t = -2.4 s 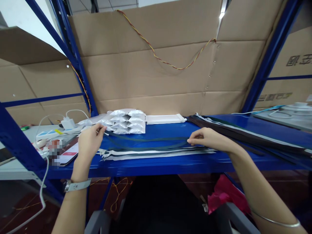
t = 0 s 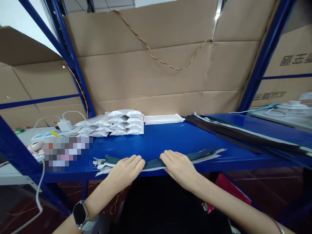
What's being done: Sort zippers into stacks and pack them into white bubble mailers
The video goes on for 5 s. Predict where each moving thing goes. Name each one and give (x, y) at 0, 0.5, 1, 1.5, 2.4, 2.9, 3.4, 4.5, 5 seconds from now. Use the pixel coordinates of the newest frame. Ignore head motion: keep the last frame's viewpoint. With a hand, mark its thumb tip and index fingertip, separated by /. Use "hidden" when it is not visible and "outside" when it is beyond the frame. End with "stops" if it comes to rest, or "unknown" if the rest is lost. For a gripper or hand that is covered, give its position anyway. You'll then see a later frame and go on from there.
stack of grey and green zippers: (155, 164) (164, 117) (179, 122) (185, 123) (216, 118) (216, 128) (212, 146) (170, 151) (164, 152)
white bubble mailer: (163, 119) hidden hidden hidden (164, 117) (164, 124) (146, 148) (130, 155) (130, 155)
left hand: (137, 163)/(141, 166) (164, 126)/(165, 123) (171, 124)/(169, 113) (173, 107)/(171, 107) (175, 116)/(172, 115) (179, 124)/(178, 125) (167, 143)/(168, 146) (146, 150)/(147, 152) (149, 149)/(149, 153)
right hand: (165, 164)/(163, 164) (153, 119)/(160, 118) (172, 126)/(175, 113) (182, 132)/(183, 135) (212, 122)/(212, 124) (217, 134)/(221, 137) (223, 153)/(219, 155) (169, 159)/(175, 160) (165, 157)/(166, 160)

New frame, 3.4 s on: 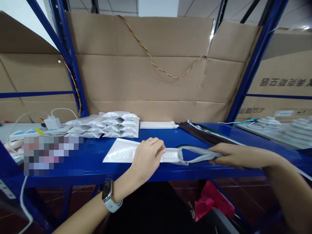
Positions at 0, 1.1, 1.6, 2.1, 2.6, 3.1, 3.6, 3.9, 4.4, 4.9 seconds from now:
stack of grey and green zippers: (205, 154) (165, 157) (159, 158) (167, 157) (161, 154) hidden hidden hidden hidden hidden
white bubble mailer: (141, 153) (124, 160) (124, 160) (125, 160) (127, 157) (127, 150) (155, 154) (159, 177) (152, 170) (150, 180)
left hand: (163, 150)/(163, 153) (141, 155)/(142, 158) (144, 155)/(145, 158) (144, 157)/(145, 154) (145, 150)/(148, 150) (138, 138)/(139, 138) (159, 144)/(153, 128) (156, 144)/(155, 132) (158, 150)/(156, 139) (164, 154)/(161, 148)
right hand: (215, 161)/(211, 164) (164, 166)/(169, 167) (160, 164)/(161, 166) (171, 163)/(167, 155) (162, 157)/(157, 154) (171, 136)/(171, 128) (167, 138)/(160, 127) (160, 146)/(160, 125) (154, 157)/(150, 136) (163, 153)/(155, 140)

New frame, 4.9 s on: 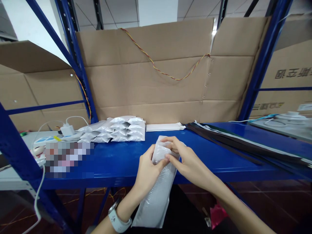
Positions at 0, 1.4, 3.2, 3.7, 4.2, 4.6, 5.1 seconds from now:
white bubble mailer: (157, 182) (168, 190) (108, 121) (112, 120) stops
bunch of brown and blue zippers: (234, 141) (234, 141) (234, 141) (241, 142) (219, 155) (179, 176) (151, 173)
left hand: (169, 156)/(167, 150) (151, 156)/(153, 153) (100, 125)/(98, 122) (121, 128)/(121, 125) (131, 135)/(133, 133) (160, 141)/(168, 146) (158, 147)/(162, 148)
right hand: (169, 155)/(160, 143) (156, 158)/(155, 156) (123, 118)/(124, 109) (202, 132)/(204, 129) unknown

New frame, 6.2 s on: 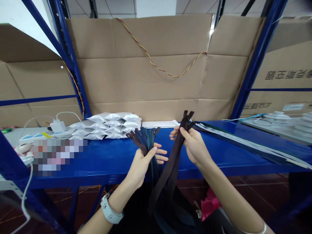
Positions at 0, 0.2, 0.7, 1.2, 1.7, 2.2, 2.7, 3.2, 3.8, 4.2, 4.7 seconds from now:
bunch of brown and blue zippers: (160, 172) (162, 174) (164, 173) (168, 174) (169, 170) (172, 172) (174, 174) (174, 173) (170, 131) (155, 145) (162, 144)
left hand: (158, 146)/(161, 147) (163, 150)/(167, 151) (162, 148)/(166, 148) (162, 148)/(170, 151) (163, 148)/(169, 150) (166, 151)/(173, 157) (172, 158)/(178, 165) (173, 164)/(180, 173) (115, 133)/(119, 130) (119, 145)/(124, 139) (117, 142)/(120, 140)
right hand: (178, 128)/(175, 131) (168, 134)/(171, 142) (173, 132)/(173, 137) (175, 132)/(176, 134) (176, 128)/(176, 134) (170, 135)/(178, 140) (163, 140)/(171, 148) (168, 136)/(171, 150) (142, 123)/(137, 110) (147, 151)/(143, 137) (169, 151)/(164, 137)

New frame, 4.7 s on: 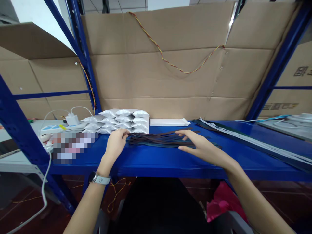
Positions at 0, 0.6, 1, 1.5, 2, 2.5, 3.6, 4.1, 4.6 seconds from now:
brown zipper: (158, 135) (167, 142) (172, 141) (167, 139) (165, 138) (154, 149) (165, 149) (160, 145) (159, 156)
left hand: (127, 136)/(130, 134) (161, 139)/(163, 142) (163, 141)/(165, 138) (158, 138)/(154, 147) (151, 133)/(151, 138) (108, 126)/(105, 122) (153, 149)/(149, 153) (108, 141)/(103, 147) (124, 143)/(126, 142)
right hand: (180, 147)/(176, 134) (171, 145)/(170, 152) (177, 139)/(183, 148) (173, 142)/(177, 139) (175, 142)/(175, 148) (199, 140)/(201, 145) (180, 147)/(177, 138) (212, 137)/(209, 131) (197, 146)/(194, 141)

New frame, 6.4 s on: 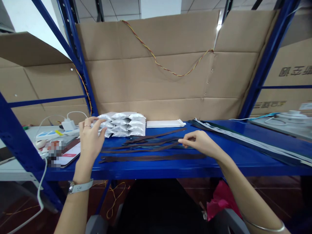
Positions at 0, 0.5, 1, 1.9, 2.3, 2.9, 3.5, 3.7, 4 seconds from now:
brown zipper: (146, 150) (164, 153) (164, 151) (154, 157) stops
teal zipper: hidden hidden hidden hidden (160, 144) (157, 145) (158, 148) (191, 149) (148, 136)
left hand: (106, 128)/(106, 124) (164, 151)/(162, 153) (165, 152)/(161, 156) (103, 151)/(100, 154) (123, 147)/(127, 146) (122, 142)/(123, 144) (155, 144)/(158, 144) (155, 143)/(160, 139) (110, 128)/(111, 121)
right hand: (182, 140)/(187, 148) (167, 141)/(169, 156) (165, 145)/(172, 155) (202, 142)/(211, 149) (194, 143)/(195, 146) (193, 143)/(193, 144) (157, 152)/(158, 158) (160, 151)/(163, 157) (186, 142)/(188, 146)

